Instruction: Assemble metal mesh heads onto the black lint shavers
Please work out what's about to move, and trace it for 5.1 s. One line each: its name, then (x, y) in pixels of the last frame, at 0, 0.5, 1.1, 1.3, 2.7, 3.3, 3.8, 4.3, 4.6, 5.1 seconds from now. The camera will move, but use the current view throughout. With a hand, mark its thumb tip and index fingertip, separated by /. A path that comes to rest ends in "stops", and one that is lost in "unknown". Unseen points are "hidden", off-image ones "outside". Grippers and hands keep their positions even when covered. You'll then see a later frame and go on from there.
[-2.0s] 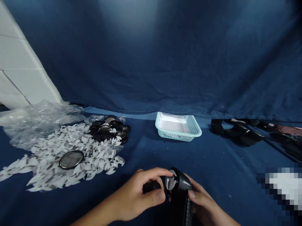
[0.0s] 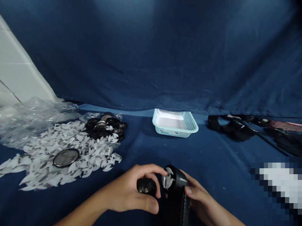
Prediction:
black lint shaver: (177, 196) (177, 194) (177, 195) (177, 195) (176, 197) (183, 200) (184, 202) (183, 205) (184, 203) (187, 205)
round metal mesh head: (146, 186) (146, 185) (146, 185) (147, 189) (147, 171) (161, 183) (167, 188) (165, 188) (171, 187) (167, 188)
left hand: (163, 217)/(169, 177) (165, 212)/(167, 181) (165, 218)/(166, 182) outside/(169, 181) (157, 173)/(161, 166) (166, 197)/(167, 170) (177, 212)/(175, 174) (177, 220)/(166, 182) (174, 215)/(170, 185) (173, 197)/(171, 178)
right hand: (184, 187)/(171, 171) (184, 183)/(169, 172) (185, 184)/(172, 172) (185, 187)/(172, 173) (184, 188)/(171, 172) (184, 174)/(170, 166) (184, 178)/(170, 169) (186, 216)/(177, 179) (191, 200)/(180, 175) (187, 216)/(185, 178)

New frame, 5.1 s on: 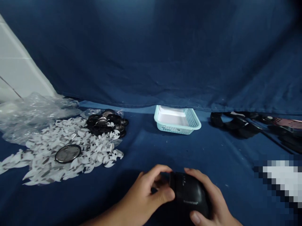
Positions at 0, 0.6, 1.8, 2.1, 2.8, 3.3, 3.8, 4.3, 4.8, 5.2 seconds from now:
black lint shaver: (190, 201) (189, 196) (186, 200) (186, 200) (184, 200) (189, 210) (193, 224) outside (182, 199) (180, 195)
round metal mesh head: (170, 185) (170, 184) (167, 178) (167, 177) (167, 180) (170, 190) (174, 215) (174, 219) (157, 192) (153, 191)
left hand: (176, 194)/(173, 175) (175, 203)/(172, 170) (173, 191)/(168, 167) (171, 188)/(170, 166) (176, 192)/(173, 179) (193, 221)/(178, 172) outside/(193, 209) outside/(194, 213) outside/(168, 174) outside/(163, 174)
right hand: (190, 212)/(187, 174) (189, 194)/(184, 166) (181, 173)/(171, 169) (182, 174)/(172, 169) (183, 179)/(174, 171) (181, 178)/(165, 196) (176, 195)/(169, 197) (179, 195)/(174, 198) (185, 175)/(163, 184) (183, 225)/(176, 175)

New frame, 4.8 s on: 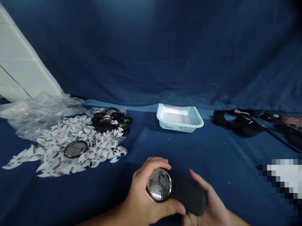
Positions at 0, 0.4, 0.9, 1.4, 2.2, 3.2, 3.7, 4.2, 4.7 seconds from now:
black lint shaver: (184, 192) (182, 187) (183, 185) (186, 187) (180, 184) (170, 187) (169, 189) (171, 178) (152, 160)
round metal mesh head: (159, 185) (156, 183) (166, 192) (170, 199) (159, 192) (166, 161) (165, 166) (176, 155) (161, 142)
left hand: (187, 216)/(170, 168) (186, 223)/(165, 168) (178, 206)/(174, 175) (178, 211)/(180, 185) (171, 210)/(174, 181) (164, 176)/(162, 149) (173, 188)/(165, 147) (170, 184)/(170, 163) (148, 145)/(158, 151)
right hand: (187, 170)/(165, 179) (185, 215)/(178, 170) (189, 170)/(177, 169) (188, 172)/(179, 172) (188, 171)/(175, 166) (181, 205)/(173, 169) (175, 206)/(174, 169) (181, 191)/(174, 167) (180, 177)/(176, 174)

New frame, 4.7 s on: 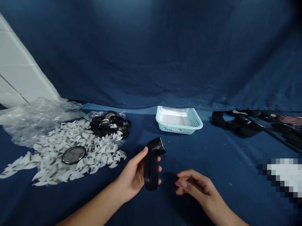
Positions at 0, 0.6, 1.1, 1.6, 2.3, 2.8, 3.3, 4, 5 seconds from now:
black lint shaver: (152, 164) (166, 175) (172, 175) (159, 166) (157, 159) (157, 160) (159, 160) stops
round metal mesh head: (161, 145) (184, 170) (191, 175) (169, 149) (162, 142) (162, 143) (163, 144) stops
left hand: (148, 148)/(158, 155) (168, 191)/(166, 154) (176, 198)/(170, 159) (159, 161)/(166, 167) (160, 166)/(162, 170) (160, 168)/(160, 170) (160, 169)/(160, 170) (161, 170)/(162, 170) (161, 170)/(163, 171)
right hand: (181, 181)/(177, 178) (186, 187)/(177, 171) (192, 178)/(182, 169) (186, 172)/(181, 172) (183, 157)/(181, 158) (193, 124)/(192, 129) (192, 126)/(191, 129) unknown

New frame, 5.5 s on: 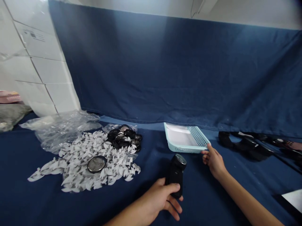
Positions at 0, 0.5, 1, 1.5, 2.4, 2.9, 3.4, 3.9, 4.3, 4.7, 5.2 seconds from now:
black lint shaver: (176, 176) (173, 169) (180, 183) (179, 185) (176, 198) (174, 189) (180, 179) (178, 180) (176, 177) (177, 179) (178, 179)
round metal mesh head: (180, 159) (174, 150) (188, 165) (189, 167) (188, 179) (179, 166) (182, 160) (180, 159) (180, 157) (181, 160) (181, 160)
left hand: (179, 184)/(178, 187) (178, 184)/(176, 182) (177, 198)/(177, 192) (178, 195)/(180, 193) (166, 170)/(186, 202) (165, 169)/(186, 184) (171, 173)/(191, 191) (170, 173)/(186, 188) (168, 170)/(182, 183) (169, 170)/(179, 178) (172, 171)/(179, 177)
right hand: (207, 144)/(205, 148) (196, 152)/(194, 145) (188, 174)/(180, 159) (186, 176)/(181, 163) (180, 195)/(176, 168) (175, 177)/(175, 158) (180, 164)/(178, 156) (179, 165)/(178, 153) (186, 160)/(182, 152) (209, 141)/(207, 145) (202, 144)/(202, 145)

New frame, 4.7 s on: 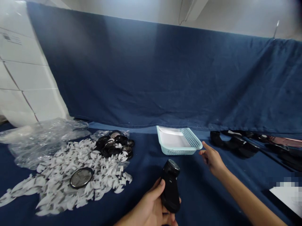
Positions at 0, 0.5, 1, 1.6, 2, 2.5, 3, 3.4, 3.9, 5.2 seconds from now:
black lint shaver: (170, 186) (172, 187) (172, 188) (172, 188) (172, 192) (179, 209) (173, 186) (183, 192) (175, 195) (174, 176)
round metal mesh head: (174, 166) (174, 166) (176, 168) (179, 167) (181, 172) (191, 182) (181, 167) (182, 172) (179, 168) (179, 160)
left hand: (162, 178)/(172, 185) (165, 179)/(173, 184) (165, 179)/(174, 185) (163, 179)/(178, 198) (164, 181)/(180, 197) (176, 193)/(192, 212) (176, 179)/(173, 174) (173, 176)/(177, 190) (170, 167)/(183, 185) (165, 167)/(181, 176)
right hand: (201, 143)/(200, 147) (195, 146)/(195, 147) (203, 142)/(203, 147) (174, 177)/(172, 160) (177, 179)/(173, 167) (179, 184)/(179, 172) (184, 171)/(182, 159) (182, 170)/(179, 163) (176, 181)/(178, 162) (182, 164)/(179, 154)

